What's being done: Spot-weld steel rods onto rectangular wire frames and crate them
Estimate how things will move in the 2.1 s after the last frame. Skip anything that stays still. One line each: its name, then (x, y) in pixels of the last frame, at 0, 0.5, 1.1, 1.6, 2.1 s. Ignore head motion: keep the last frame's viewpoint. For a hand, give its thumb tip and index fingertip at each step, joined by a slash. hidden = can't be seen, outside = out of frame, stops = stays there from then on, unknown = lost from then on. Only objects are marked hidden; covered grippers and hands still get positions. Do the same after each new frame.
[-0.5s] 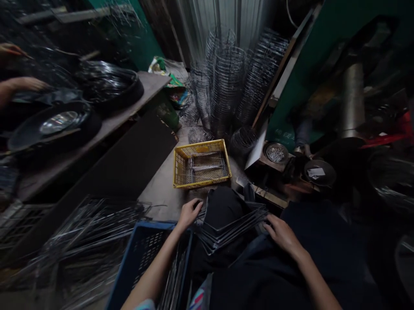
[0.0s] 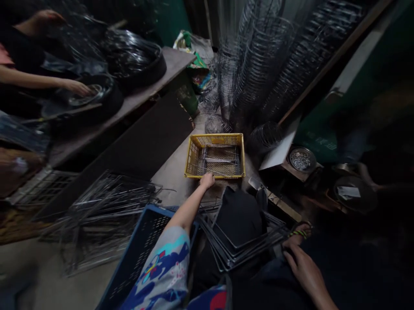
stack of rectangular wire frames: (241, 239) (233, 233) (233, 237) (252, 239) (262, 263)
left hand: (215, 175)/(213, 174) (197, 157)/(199, 159) (203, 163)/(201, 163) (230, 257)/(229, 254) (259, 240)/(249, 240)
right hand: (286, 252)/(283, 248) (282, 247)/(281, 243) (280, 244)/(279, 242) (287, 238)/(285, 236) (352, 280)/(343, 266)

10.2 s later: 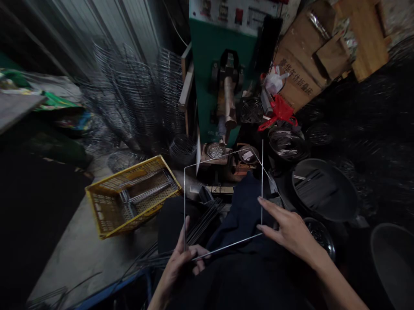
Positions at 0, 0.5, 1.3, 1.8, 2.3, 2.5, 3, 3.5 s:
rectangular wire frame: (231, 196) (227, 198) (233, 196) (233, 198) (236, 191) (235, 188) (232, 182) (221, 130)
straight steel rod: (262, 183) (240, 189) (226, 191) (231, 191) (235, 186) (234, 185) (232, 178) (221, 126)
left hand: (198, 247)/(187, 221) (192, 248)/(179, 222) (198, 245)/(186, 217) (195, 249)/(186, 217) (200, 238)/(190, 208) (200, 235)/(192, 206) (200, 226)/(191, 197) (202, 158)/(190, 142)
right hand: (262, 224)/(259, 198) (248, 233)/(240, 206) (238, 248)/(228, 216) (245, 245)/(233, 217) (246, 235)/(235, 209) (245, 233)/(235, 207) (238, 226)/(230, 201) (231, 155)/(233, 142)

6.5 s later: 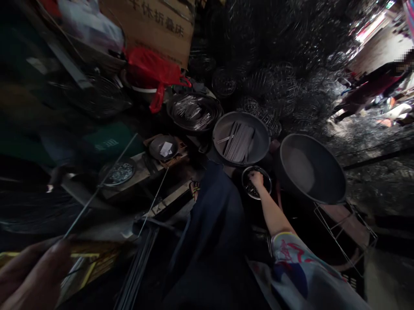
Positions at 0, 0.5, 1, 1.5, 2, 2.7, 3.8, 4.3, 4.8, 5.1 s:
rectangular wire frame: hidden hidden (115, 206) (49, 229) (65, 214) (22, 223) (9, 224) (3, 229) (8, 229) (9, 221)
short metal pin: hidden (260, 178) (235, 175) (169, 192) (108, 212) (40, 224) (27, 215) (24, 214) (26, 213) (31, 210)
right hand: (248, 175)/(248, 175) (260, 169)/(259, 170) (236, 174)/(236, 172) (169, 198)/(170, 192) (107, 214)/(115, 209) (30, 226)/(61, 220) (18, 218)/(53, 213) (18, 214)/(53, 208) (16, 213)/(43, 209) (20, 210)/(56, 206)

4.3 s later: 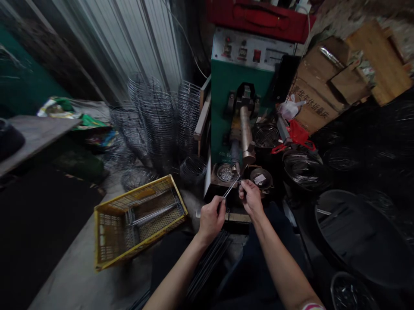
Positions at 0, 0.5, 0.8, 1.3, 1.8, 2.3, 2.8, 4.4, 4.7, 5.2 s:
rectangular wire frame: (234, 183) (233, 184) (237, 181) (241, 176) (241, 189) (106, 213) (141, 220) (152, 215) stops
straight steel rod: hidden hidden hidden hidden hidden (129, 217) (143, 219) (152, 213) stops
stack of rectangular wire frames: (213, 258) (213, 258) (213, 258) (213, 258) (213, 258) (189, 291) (188, 293) (183, 276) stops
left hand: (224, 201)/(227, 202) (224, 200)/(226, 201) (226, 199)/(228, 200) (229, 190)/(230, 194) (224, 203)/(224, 207) (72, 243)/(78, 246) (101, 245)/(101, 248) (131, 238)/(128, 244) (131, 242)/(128, 245) (133, 242)/(130, 244)
right hand: (241, 181)/(243, 186) (241, 180)/(242, 184) (243, 180)/(245, 186) (246, 174)/(247, 180) (236, 221)/(239, 225) (221, 261)/(223, 264) (217, 260)/(223, 265) (208, 255)/(220, 262) stops

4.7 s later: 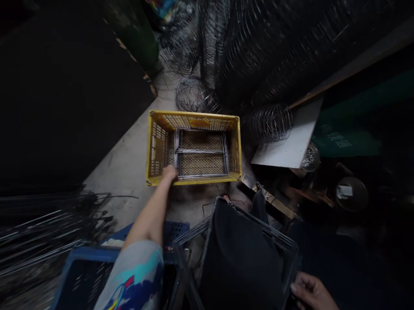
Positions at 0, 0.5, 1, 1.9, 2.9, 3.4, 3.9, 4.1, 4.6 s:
stack of rectangular wire frames: (236, 258) (237, 260) (232, 265) (257, 273) (264, 256) stops
left hand: (178, 169)/(174, 169) (179, 169)/(175, 168) (185, 168)/(180, 168) outside unknown
right hand: (292, 286)/(301, 299) (292, 285)/(302, 296) (293, 284)/(298, 296) outside outside outside outside outside outside

